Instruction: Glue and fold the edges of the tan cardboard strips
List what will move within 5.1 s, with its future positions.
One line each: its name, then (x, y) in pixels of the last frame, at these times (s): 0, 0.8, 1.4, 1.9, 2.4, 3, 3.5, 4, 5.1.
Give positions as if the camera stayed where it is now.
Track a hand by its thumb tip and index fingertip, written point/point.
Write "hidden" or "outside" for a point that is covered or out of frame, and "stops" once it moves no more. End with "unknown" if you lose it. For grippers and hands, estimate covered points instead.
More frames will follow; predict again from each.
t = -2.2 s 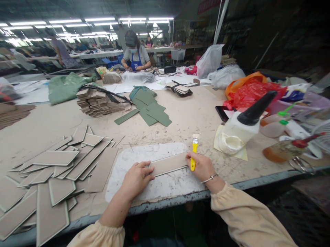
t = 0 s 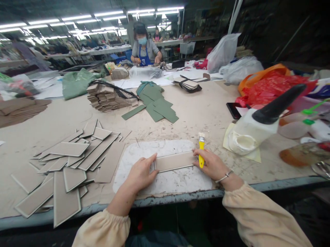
yellow glue brush: (202, 150) (201, 150) (201, 151) (201, 150) (203, 149) (204, 148) (202, 149) (201, 150) (189, 163)
left hand: (155, 170)/(156, 154) (155, 170)/(156, 154) (152, 171)/(154, 152) (154, 171)/(155, 152) (154, 170)/(155, 152) (155, 171)/(155, 153) (155, 171)/(155, 154) (158, 171)/(162, 166) (167, 173)/(171, 165)
right hand: (195, 162)/(194, 156) (195, 162)/(193, 156) (195, 162)/(193, 157) (195, 162)/(194, 156) (199, 159)/(195, 155) (200, 159)/(196, 155) (200, 159)/(195, 155) (199, 159)/(194, 156) (180, 178)/(181, 169)

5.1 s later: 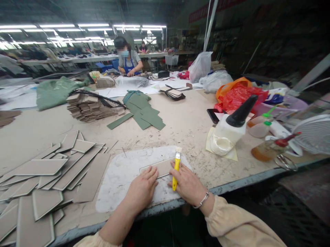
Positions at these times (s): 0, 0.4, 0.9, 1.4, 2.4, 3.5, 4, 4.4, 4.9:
yellow glue brush: (176, 169) (179, 166) (163, 173) (178, 165) (193, 151) (193, 148) (190, 151) (190, 152) (192, 157)
tan cardboard strip with pale border: (161, 169) (162, 168) (161, 167) (161, 169) (160, 167) (168, 163) (163, 164) (115, 143) (58, 151)
left hand: (156, 181)/(159, 172) (157, 181)/(160, 172) (154, 180)/(158, 172) (150, 176)/(152, 167) (147, 174)/(144, 176) (139, 170)/(146, 169) (136, 165)/(140, 170) (98, 160)/(103, 158) (136, 154)/(138, 154)
right hand: (169, 185)/(169, 175) (173, 178)/(172, 172) (159, 188)/(157, 175) (172, 178)/(171, 171) (182, 158)/(185, 156) (182, 152)/(187, 152) (178, 159)/(185, 157) (178, 161)/(182, 158) (181, 165)/(182, 161)

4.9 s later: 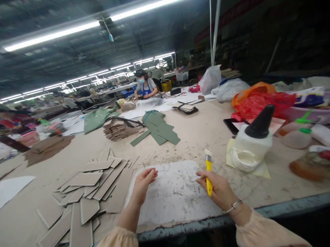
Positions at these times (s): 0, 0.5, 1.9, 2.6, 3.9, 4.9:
yellow glue brush: (209, 173) (214, 178) (214, 174) (184, 185) (213, 175) (197, 183)
green strip with pale underside: (169, 134) (169, 133) (179, 187) (178, 192) (183, 188) (183, 189)
left hand: (155, 169)/(156, 169) (173, 146)/(178, 138) (164, 191)/(156, 183) (164, 208)/(169, 203) (166, 205)/(169, 207) (166, 205)/(169, 207)
right hand: (198, 181)/(198, 177) (205, 184)/(206, 184) (213, 175)/(204, 171) (182, 181)/(183, 183) (209, 170)/(211, 174) (195, 179)/(195, 183)

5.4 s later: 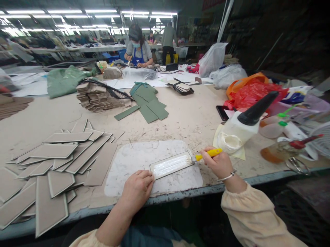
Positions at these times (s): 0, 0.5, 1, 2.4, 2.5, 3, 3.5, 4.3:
yellow glue brush: (205, 155) (186, 159) (201, 154) (172, 165) (173, 165) (217, 147) (212, 148) (202, 148)
green strip with pale underside: (172, 165) (171, 166) (171, 166) (171, 167) (171, 167) (175, 166) (170, 172) (175, 174)
left hand: (152, 179)/(155, 181) (152, 180)/(155, 181) (152, 180)/(155, 182) (153, 179)/(155, 181) (153, 179)/(155, 181) (152, 179)/(155, 181) (150, 179)/(152, 179) (102, 175)/(95, 173)
right hand: (203, 151)/(203, 155) (185, 154)/(184, 158) (196, 150)/(196, 154) (171, 161)/(171, 163) (171, 161)/(171, 164) (213, 144)/(211, 147) unknown

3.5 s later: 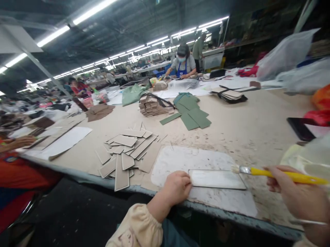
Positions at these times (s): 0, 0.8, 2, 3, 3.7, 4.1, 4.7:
yellow glue brush: (276, 170) (260, 167) (271, 169) (250, 168) (249, 169) stops
tan cardboard strip: (150, 157) (152, 155) (223, 175) (215, 177) stops
left hand: (189, 182)/(191, 183) (151, 165)/(146, 162) (186, 169)/(187, 169) (188, 180)/(191, 182) stops

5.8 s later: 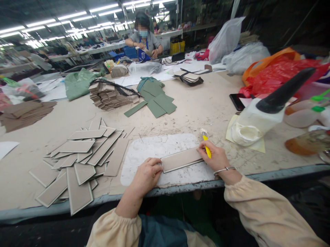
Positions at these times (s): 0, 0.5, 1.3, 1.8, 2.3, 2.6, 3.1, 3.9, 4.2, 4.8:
yellow glue brush: (206, 144) (206, 144) (206, 144) (206, 145) (185, 161) (187, 161) (198, 151) (212, 145) (212, 145) (195, 151)
green strip with pale underside: (183, 160) (183, 160) (182, 160) (181, 160) (182, 159) (183, 159) (179, 160) (185, 165) (181, 163) (158, 160)
tan cardboard strip: (183, 159) (183, 159) (181, 160) (181, 160) (182, 159) (183, 158) (179, 159) (184, 165) (181, 163) (159, 159)
left hand: (160, 170)/(163, 171) (161, 170)/(164, 173) (164, 172)/(164, 173) (163, 171)/(164, 173) (164, 171)/(164, 173) (164, 171)/(164, 173) (164, 169)/(165, 167) (167, 163)/(163, 161) (160, 157)/(157, 160) (156, 160)/(158, 147)
right hand: (200, 149)/(200, 149) (200, 150)/(200, 149) (201, 150)/(200, 150) (200, 151)/(199, 150) (182, 175)/(182, 169) (183, 181)/(182, 168) (192, 167)/(192, 159) (201, 152)/(203, 148) (200, 152)/(204, 151) (184, 156)/(190, 158)

